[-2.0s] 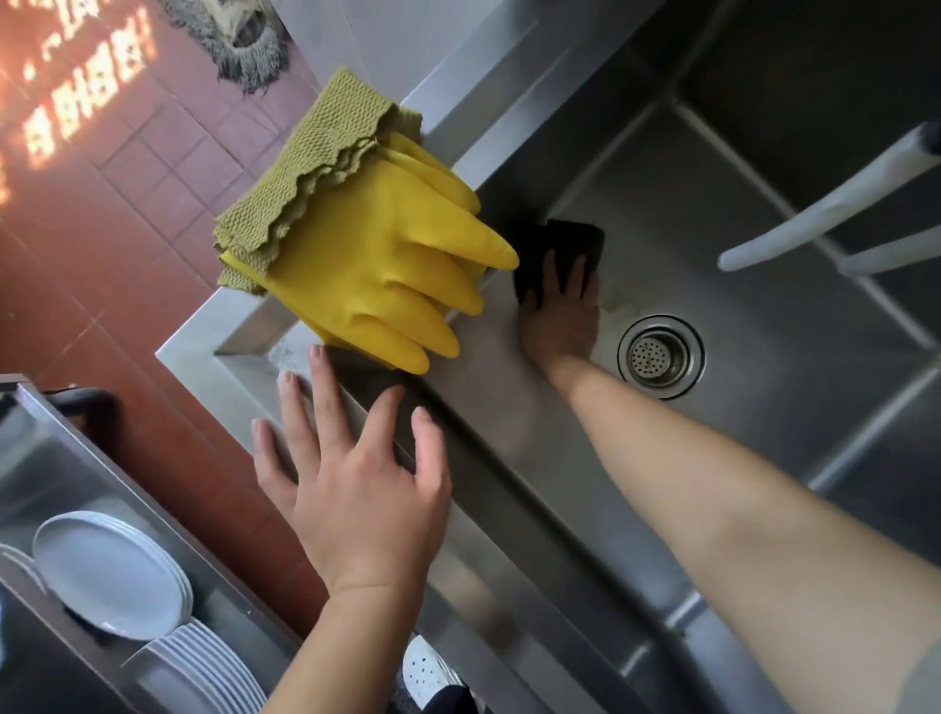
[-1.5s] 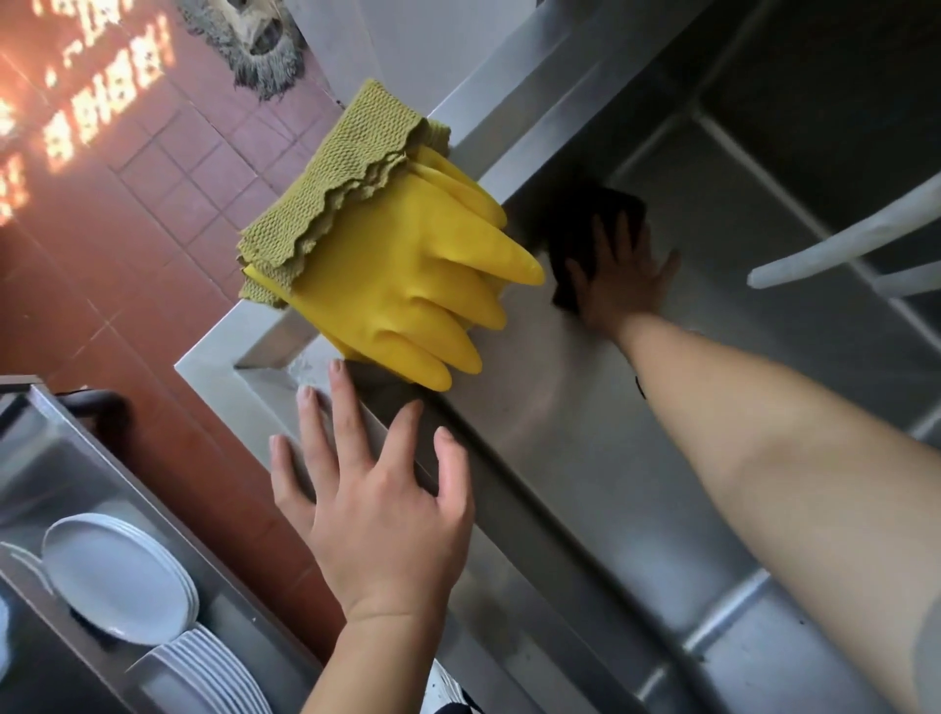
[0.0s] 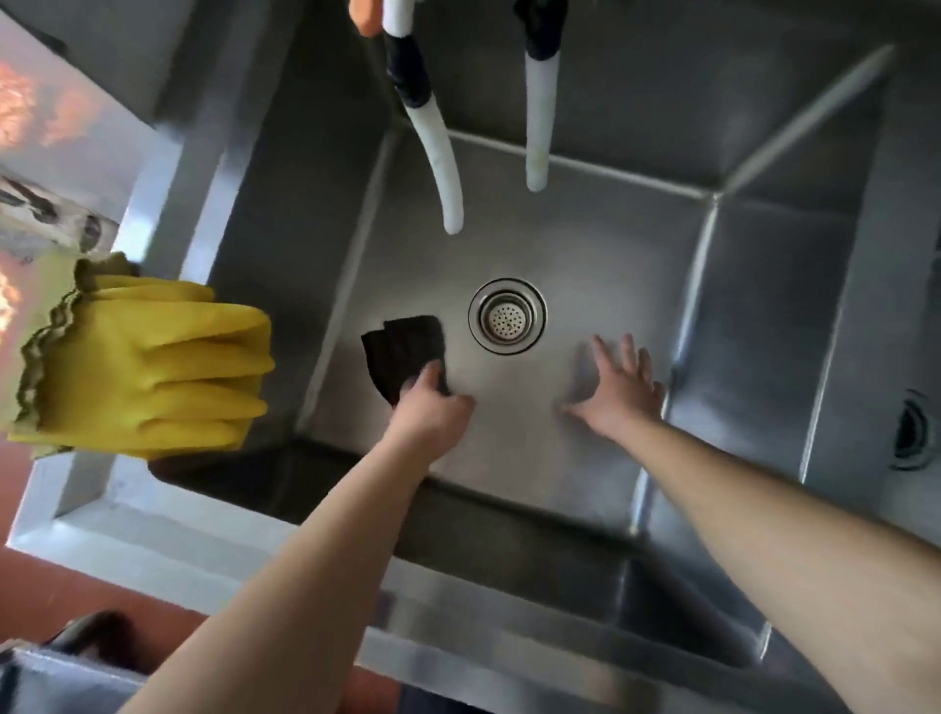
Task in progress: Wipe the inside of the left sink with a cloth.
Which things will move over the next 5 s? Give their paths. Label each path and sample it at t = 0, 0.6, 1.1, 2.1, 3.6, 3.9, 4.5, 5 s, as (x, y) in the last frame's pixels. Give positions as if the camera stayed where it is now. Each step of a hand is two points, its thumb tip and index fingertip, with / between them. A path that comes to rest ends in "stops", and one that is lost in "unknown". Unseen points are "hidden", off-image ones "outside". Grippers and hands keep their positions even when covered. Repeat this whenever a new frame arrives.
dark gray cloth: (404, 358) (402, 239) (567, 282) (608, 296) (778, 489) (767, 479) (854, 641) outside
left hand: (466, 398)/(442, 357) (447, 251)/(419, 224) (548, 315)/(571, 297) (592, 328)/(608, 291) (732, 508)/(779, 437) (713, 499)/(790, 426) (822, 672)/(874, 651) outside
right hand: (561, 407)/(597, 338) (553, 399)/(600, 329) (551, 399)/(601, 329) (810, 449)/(890, 398) (817, 447)/(860, 406) (925, 494)/(939, 450) outside outside

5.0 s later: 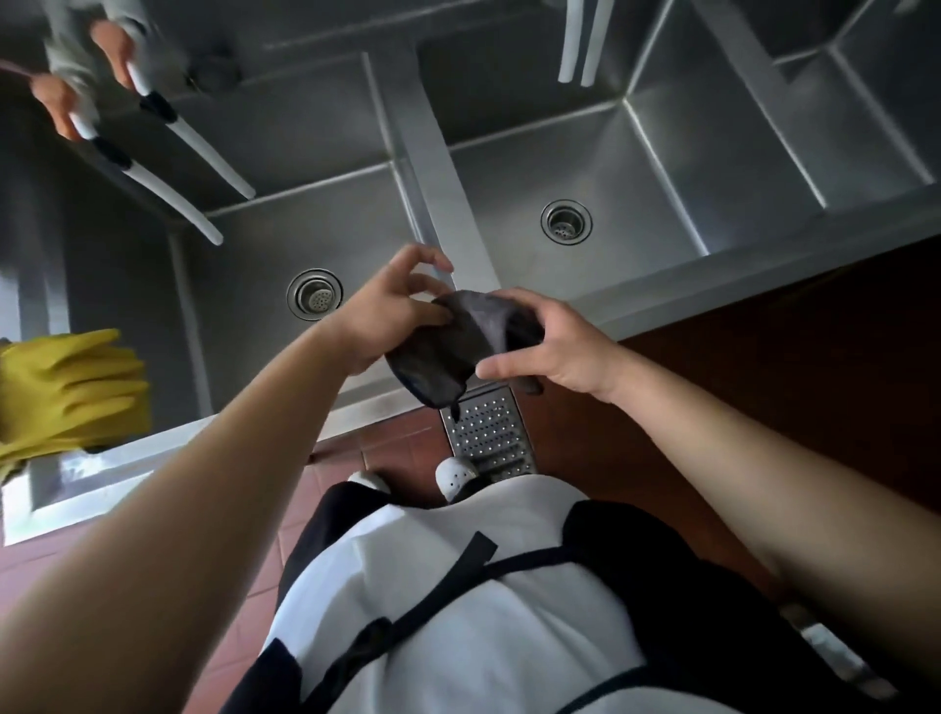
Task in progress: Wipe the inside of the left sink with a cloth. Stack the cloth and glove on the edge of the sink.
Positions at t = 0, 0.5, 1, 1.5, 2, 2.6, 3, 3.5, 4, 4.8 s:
dark gray cloth: (459, 343) (565, 279) (280, 392) (108, 447) (197, 427) (378, 288) (335, 208) (392, 298) (415, 321) (433, 372)
left hand: (445, 320)/(451, 278) (276, 438)/(251, 378) (76, 575)/(10, 516) (57, 579)/(10, 515) (135, 522)/(114, 458) (315, 310)/(294, 254) (350, 276)/(310, 182) (294, 312)/(290, 262) (357, 379)/(364, 347) (360, 365)/(364, 345)
right hand: (482, 371)/(477, 313) (544, 325)/(556, 304) (262, 451)/(271, 417) (79, 507)/(95, 468) (213, 471)/(197, 437) (342, 247)/(391, 245) (340, 205)/(344, 192) (460, 235)/(433, 233) (512, 334)/(495, 323) (485, 332)/(483, 319)

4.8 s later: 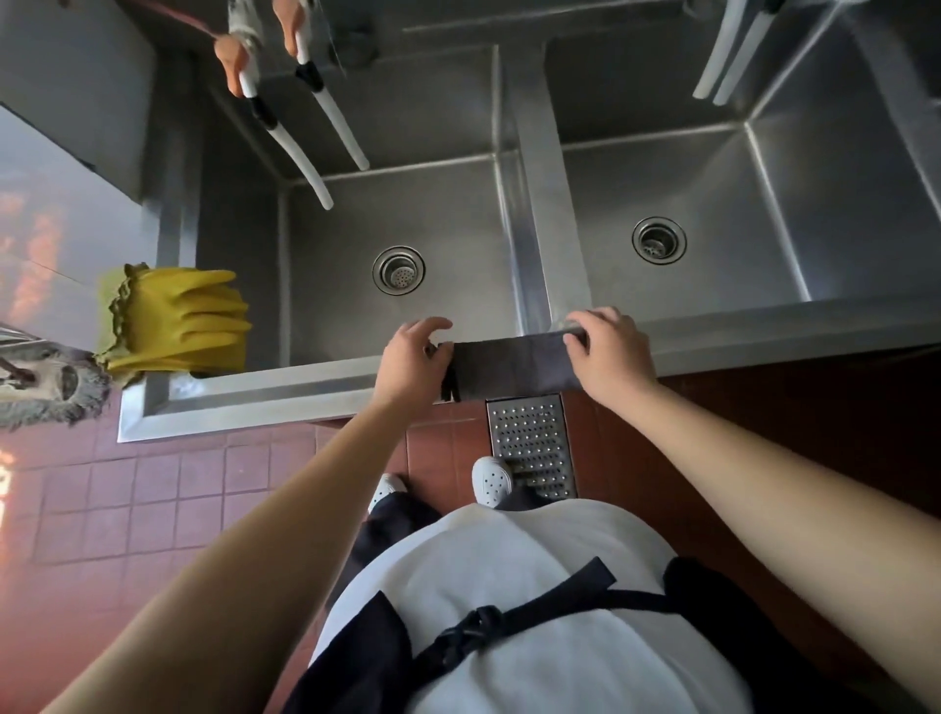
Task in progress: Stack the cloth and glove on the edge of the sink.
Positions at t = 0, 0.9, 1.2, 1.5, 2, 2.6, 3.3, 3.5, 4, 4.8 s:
dark gray cloth: (512, 367) (513, 365) (511, 357) (482, 323) (350, 380) (221, 400) (231, 390) (301, 375) (504, 389) (486, 373)
left hand: (445, 346)/(451, 328) (462, 405)/(459, 349) (460, 392)/(458, 350) (410, 351)/(410, 330) (268, 389)/(268, 378) (152, 414)/(146, 386) (156, 393)/(144, 362) (231, 381)/(217, 348) (433, 378)/(445, 344) (426, 352)/(423, 330)
right hand: (572, 337)/(570, 324) (573, 383)/(551, 344) (574, 359)/(558, 332) (541, 312)/(527, 285) (395, 345)/(390, 334) (267, 372)/(261, 366) (282, 370)/(280, 356) (352, 366)/(361, 347) (565, 392)/(581, 378) (536, 329)/(543, 329)

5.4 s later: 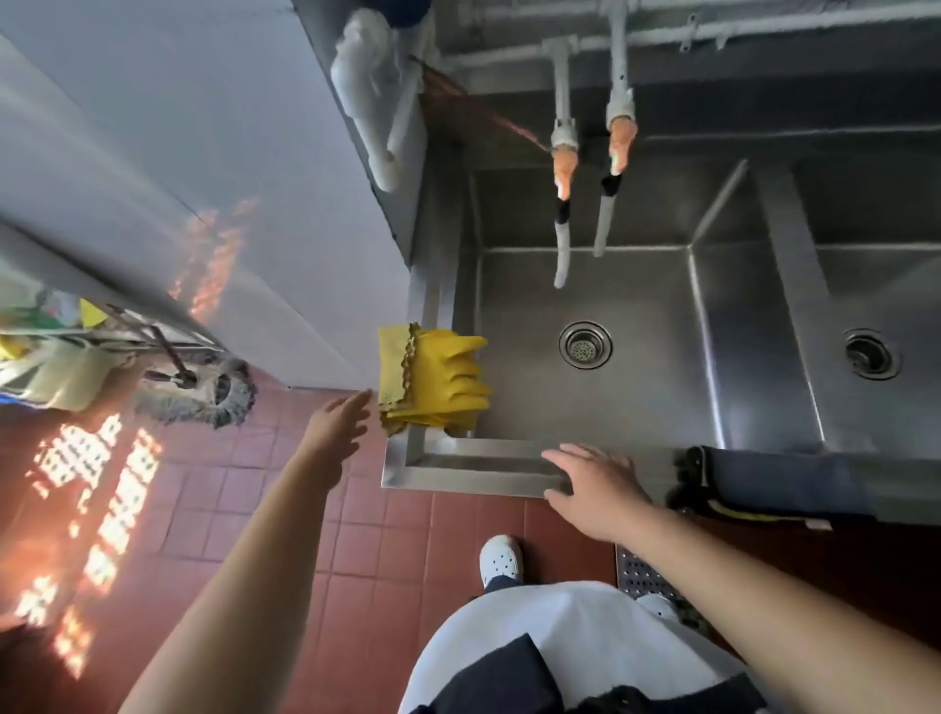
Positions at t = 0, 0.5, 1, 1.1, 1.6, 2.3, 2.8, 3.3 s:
pair of yellow rubber gloves: (429, 378) (434, 378) (500, 371) (559, 386) outside outside outside outside
left hand: (373, 394)/(372, 403) (416, 372)/(399, 376) (472, 380)/(492, 346) (530, 391)/(566, 354) outside outside outside outside
right hand: (544, 485)/(543, 446) (544, 491)/(540, 456) (582, 434)/(600, 390) (614, 434)/(655, 350) outside outside outside outside

